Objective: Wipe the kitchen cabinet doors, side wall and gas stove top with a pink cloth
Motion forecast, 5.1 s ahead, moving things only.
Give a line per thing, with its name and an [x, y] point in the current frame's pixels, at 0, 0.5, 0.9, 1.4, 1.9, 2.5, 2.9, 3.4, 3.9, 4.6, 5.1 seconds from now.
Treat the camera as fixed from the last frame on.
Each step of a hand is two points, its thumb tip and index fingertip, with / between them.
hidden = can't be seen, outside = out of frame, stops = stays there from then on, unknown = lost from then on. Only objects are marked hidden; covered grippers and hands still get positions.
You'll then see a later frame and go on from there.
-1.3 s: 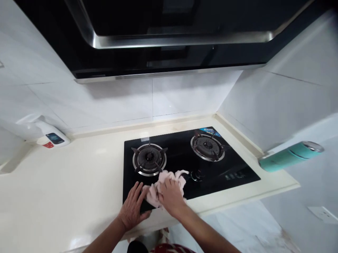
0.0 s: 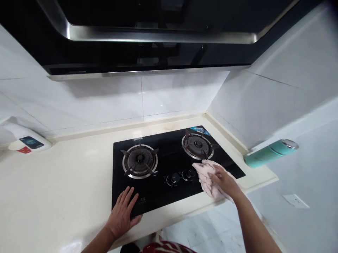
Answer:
pink cloth: hidden [198, 168] [178, 155] [174, 149] [167, 147] [171, 165] [161, 181] [133, 209] [137, 204] [154, 192] [156, 191]
left hand: [138, 214]/[138, 196] [138, 215]/[138, 196] [137, 216]/[138, 196] [135, 222]/[139, 197] [139, 227]/[139, 199] [139, 222]/[139, 197] [140, 220]/[135, 195] [116, 223]/[121, 207] [96, 208]/[98, 198] stops

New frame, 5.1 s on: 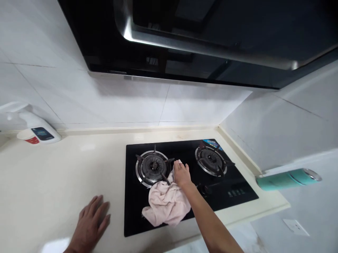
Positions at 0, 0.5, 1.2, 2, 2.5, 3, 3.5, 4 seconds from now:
pink cloth: [167, 202] [169, 202] [173, 194] [162, 207] [152, 219] [147, 223] [141, 227] [171, 210]
right hand: [176, 174]/[174, 164] [178, 175]/[175, 165] [177, 163]/[177, 154] unknown

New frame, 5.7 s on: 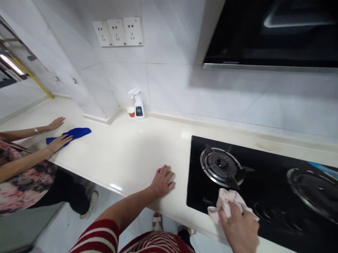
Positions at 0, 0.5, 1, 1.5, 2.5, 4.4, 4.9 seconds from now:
pink cloth: [229, 207] [189, 197] [188, 187] [178, 139] [186, 189] [161, 192] [144, 172]
left hand: [174, 184]/[174, 175] [181, 196]/[183, 181] [195, 206]/[201, 193] [185, 135]/[182, 132] [190, 204]/[195, 193] [171, 209]/[171, 192] [149, 171]/[151, 162]
right hand: [218, 207]/[222, 201] [208, 202]/[205, 192] [229, 204]/[234, 197] [229, 201]/[233, 196] [231, 201]/[234, 197] unknown

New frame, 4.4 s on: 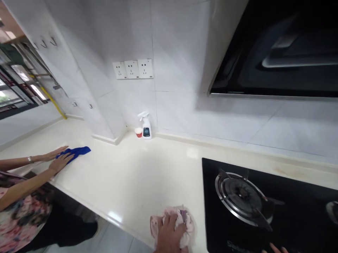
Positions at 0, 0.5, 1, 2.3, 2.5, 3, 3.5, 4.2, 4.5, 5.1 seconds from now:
pink cloth: [173, 223] [153, 197] [178, 223] outside outside [257, 251] [208, 245] [213, 226] outside outside
left hand: [188, 249]/[186, 225] [159, 196]/[160, 184] [191, 248]/[194, 227] [182, 209]/[183, 203] [181, 209]/[183, 203] [180, 208]/[182, 202] [181, 209]/[182, 203] [181, 210]/[182, 202] stops

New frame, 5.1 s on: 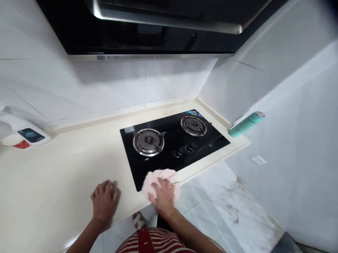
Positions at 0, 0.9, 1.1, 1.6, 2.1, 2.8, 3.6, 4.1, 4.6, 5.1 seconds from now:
pink cloth: [161, 185] [218, 152] [218, 137] [203, 157] [208, 142] [178, 140] [201, 146] [224, 170] [197, 151] [210, 157]
left hand: [115, 190]/[114, 185] [137, 179]/[131, 177] [139, 178]/[132, 177] [138, 180]/[131, 179] stops
right hand: [150, 194]/[152, 184] [218, 147]/[217, 146] [217, 133]/[218, 131] [197, 160]/[196, 158] [207, 139]/[204, 139] [179, 146]/[174, 144] [199, 142]/[197, 142] [220, 162]/[218, 163] [190, 144]/[191, 141] [207, 146]/[208, 144]

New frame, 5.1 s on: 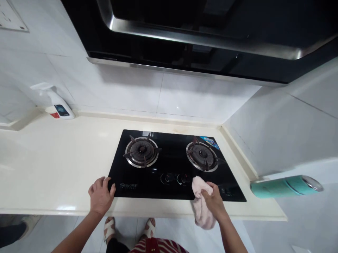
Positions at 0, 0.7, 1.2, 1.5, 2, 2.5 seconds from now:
pink cloth: [202, 202] [171, 165] [174, 174] [179, 177] [193, 210] hidden
right hand: [203, 187]/[207, 184] [171, 165]/[173, 157] [173, 166]/[175, 165] [174, 182]/[178, 170] [199, 200]/[195, 198] unknown

